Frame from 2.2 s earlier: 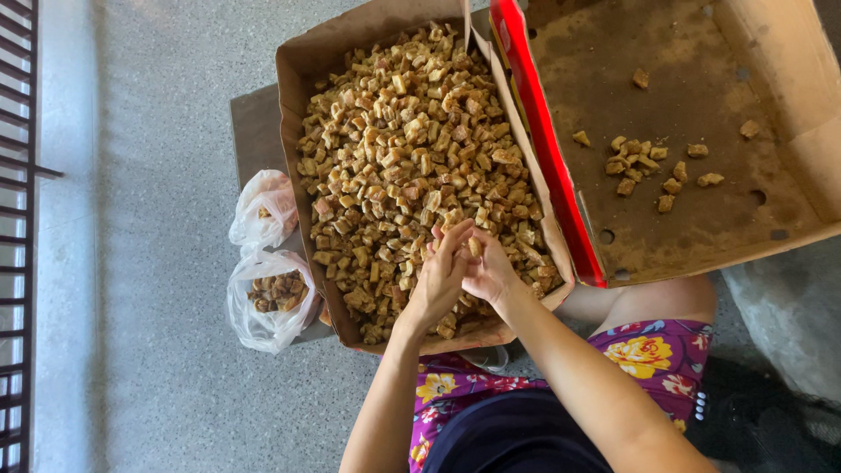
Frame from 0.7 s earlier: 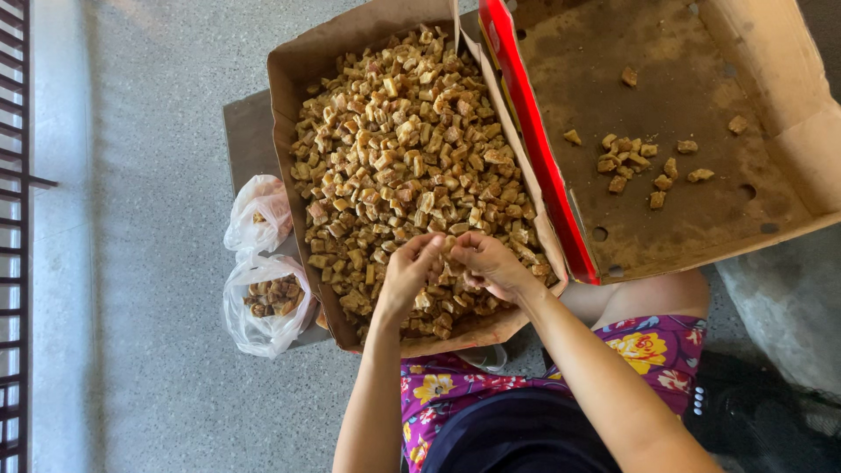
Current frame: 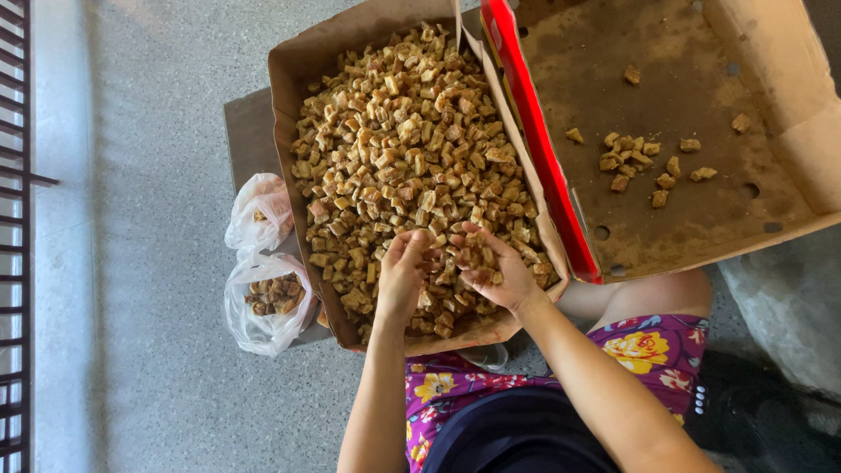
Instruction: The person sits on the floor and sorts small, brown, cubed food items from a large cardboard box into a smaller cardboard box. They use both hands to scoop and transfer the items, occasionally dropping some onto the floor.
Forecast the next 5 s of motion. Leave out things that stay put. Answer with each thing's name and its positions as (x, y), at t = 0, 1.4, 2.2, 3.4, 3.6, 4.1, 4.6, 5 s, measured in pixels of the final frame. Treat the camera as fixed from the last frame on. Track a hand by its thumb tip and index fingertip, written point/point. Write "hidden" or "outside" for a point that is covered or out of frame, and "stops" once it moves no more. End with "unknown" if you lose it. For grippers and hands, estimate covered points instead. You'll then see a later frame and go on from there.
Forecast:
handful of brown food cubes: hidden hidden hidden (494, 240) (492, 233) (466, 238) (474, 237) (482, 237)
left hand: (414, 235)/(425, 236) (485, 237)/(468, 199) (435, 255)/(433, 228) (452, 277)/(435, 238) (419, 251)/(413, 221) (425, 230)/(439, 230) (459, 223)/(460, 203) (416, 234)/(413, 211)
right hand: (486, 228)/(465, 225) (523, 213)/(518, 206) (488, 213)/(466, 213) (498, 223)/(490, 206) (498, 223)/(490, 203) (490, 209)/(458, 214) (488, 217)/(459, 217) (504, 203)/(477, 205)

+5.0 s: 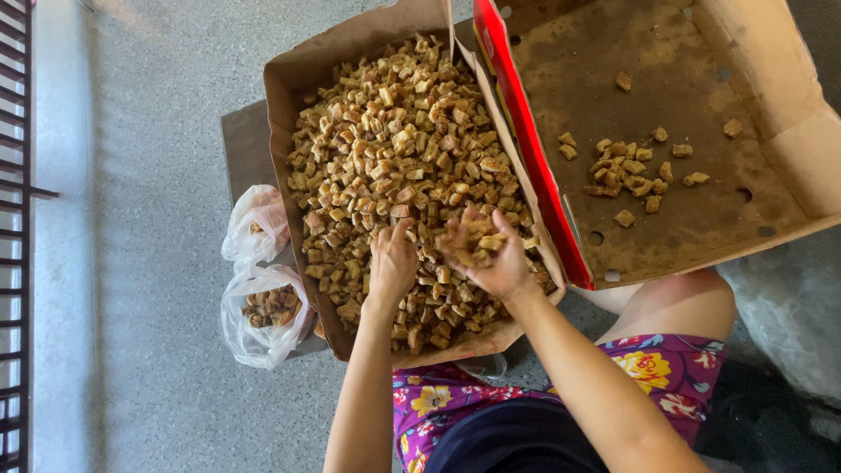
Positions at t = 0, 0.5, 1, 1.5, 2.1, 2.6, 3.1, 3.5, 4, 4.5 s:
handful of brown food cubes: (476, 242) (614, 185) hidden hidden hidden hidden hidden hidden hidden hidden
handful of brown food cubes: hidden hidden hidden (462, 247) (488, 239) (479, 246) (477, 246) (502, 243) (475, 244) (469, 244)
left hand: (411, 239)/(408, 217) (457, 264)/(433, 229) (421, 258)/(416, 242) (439, 225)/(445, 211) (449, 290)/(438, 255) (450, 230)/(463, 221) (451, 214)/(456, 195) (454, 259)/(439, 227) (439, 229)/(439, 218) (412, 227)/(414, 216)
right hand: (497, 208)/(471, 211) (650, 128)/(663, 124) (491, 218)/(486, 213) (485, 210)/(452, 213) (498, 210)/(480, 210) (508, 212)/(473, 216) (491, 217)/(467, 216) (512, 214)/(499, 205) (487, 218)/(471, 211) (492, 211)/(470, 211)

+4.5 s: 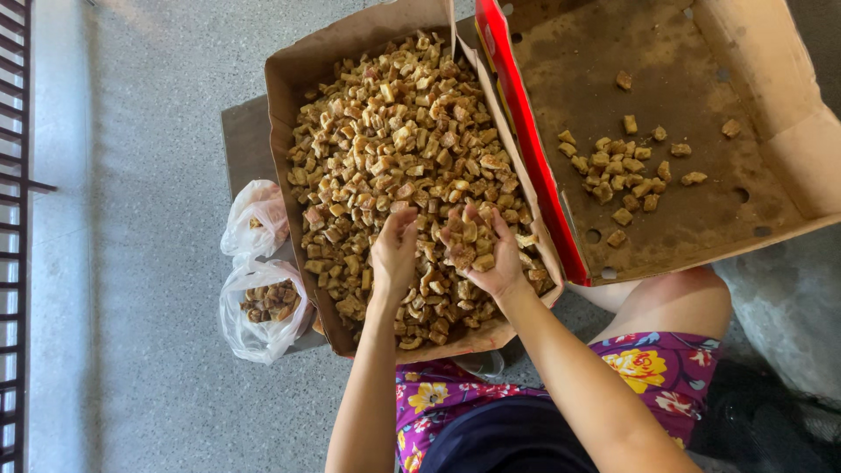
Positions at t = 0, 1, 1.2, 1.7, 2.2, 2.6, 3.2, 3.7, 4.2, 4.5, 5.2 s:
handful of brown food cubes: hidden hidden hidden hidden (472, 243) (497, 214) (558, 207) (548, 214) (466, 231) (452, 242) (443, 254)
left hand: (414, 225)/(416, 213) (517, 265)/(507, 249) (470, 238)/(472, 238) (441, 248)/(441, 233) (435, 247)/(443, 237) (464, 244)/(463, 228) (530, 310)/(532, 292) (467, 266)/(475, 243) (439, 191)/(435, 194) (449, 196)/(453, 217) (407, 224)/(410, 217)
right hand: (494, 209)/(472, 209) (610, 168)/(613, 152) (546, 198)/(541, 191) (450, 238)/(450, 237) (485, 234)/(465, 236) (503, 196)/(495, 205) (564, 187)/(557, 191) (550, 195)/(545, 193) (494, 207)/(465, 211) (478, 204)/(444, 208) (468, 217)/(438, 219)

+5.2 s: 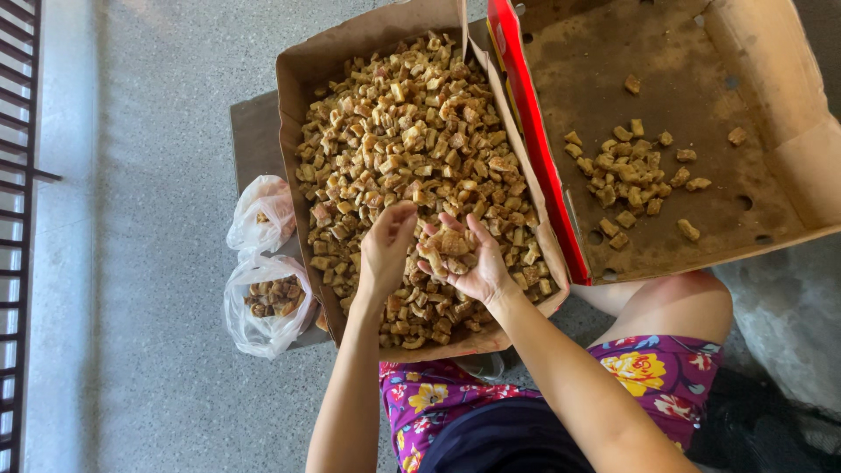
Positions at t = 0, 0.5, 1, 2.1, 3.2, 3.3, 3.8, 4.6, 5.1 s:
handful of brown food cubes: (448, 250) (457, 253) (444, 268) (463, 251) hidden hidden hidden hidden hidden
left hand: (412, 219)/(416, 212) (405, 247)/(409, 235) (418, 246)/(427, 249) (429, 238)/(432, 232) (467, 254)/(446, 209) (463, 255)/(444, 210) (446, 248)/(440, 222) (470, 256)/(475, 229) (452, 244)/(452, 225)
right hand: (474, 214)/(444, 215) (470, 221)/(449, 224) (438, 249)/(424, 248) (485, 222)/(460, 226) (525, 204)/(526, 195) (508, 218)/(505, 212) (485, 232)/(479, 228) (491, 216)/(455, 221) (472, 229)/(453, 238)

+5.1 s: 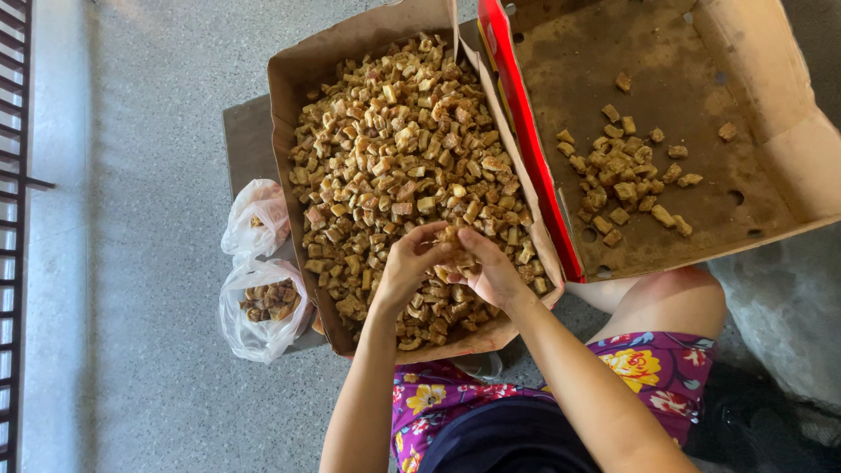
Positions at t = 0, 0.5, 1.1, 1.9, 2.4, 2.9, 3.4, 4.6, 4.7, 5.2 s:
handful of brown food cubes: (457, 255) (454, 253) (458, 242) (466, 251) (502, 229) hidden hidden hidden hidden hidden
left hand: (447, 247)/(447, 227) (419, 227)/(429, 221) (454, 250)/(444, 228) (445, 236)/(445, 222) (412, 232)/(411, 219) (486, 277)/(461, 225) (450, 280)/(458, 238) (444, 219)/(466, 211) (442, 219)/(452, 210) (446, 236)/(445, 235)
right hand: (466, 231)/(448, 240) (477, 227)/(456, 226) (474, 220)/(455, 219) (488, 219)/(464, 224) (521, 198)/(504, 203) (674, 139)/(677, 142) (495, 230)/(488, 227) (485, 214)/(449, 214) (485, 214)/(451, 214) (486, 225)/(457, 218)

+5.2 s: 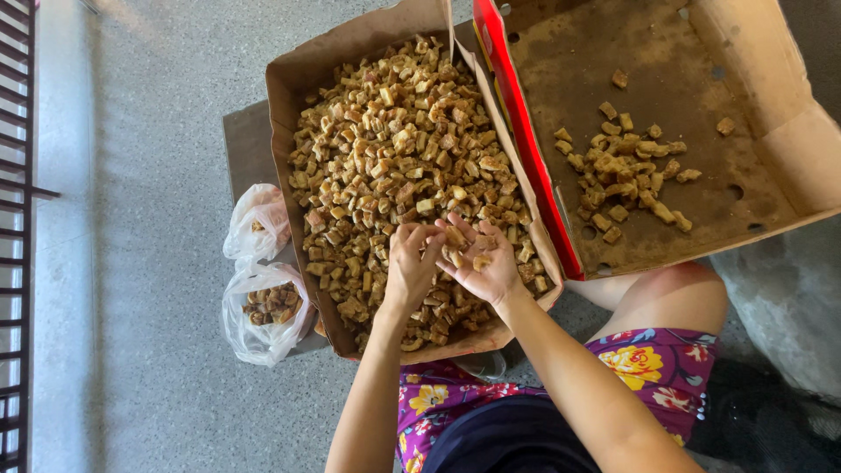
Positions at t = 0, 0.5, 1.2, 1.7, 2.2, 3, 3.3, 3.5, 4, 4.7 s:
handful of brown food cubes: (465, 250) (489, 234) hidden hidden hidden hidden hidden hidden hidden hidden
left hand: (442, 235)/(442, 235) (419, 255)/(398, 230) (448, 291)/(406, 247) (430, 280)/(414, 249) (429, 243)/(432, 224) (435, 230)/(438, 225) (437, 233)/(435, 224) (433, 233)/(432, 224) stops
right hand: (483, 223)/(454, 217) (500, 205)/(488, 207) (561, 174)/(565, 168) (463, 246)/(460, 241) (477, 228)/(452, 227) (465, 234)/(456, 249) (454, 237)/(449, 242) (459, 234)/(447, 242) (454, 240)/(441, 240) (481, 225)/(455, 231)

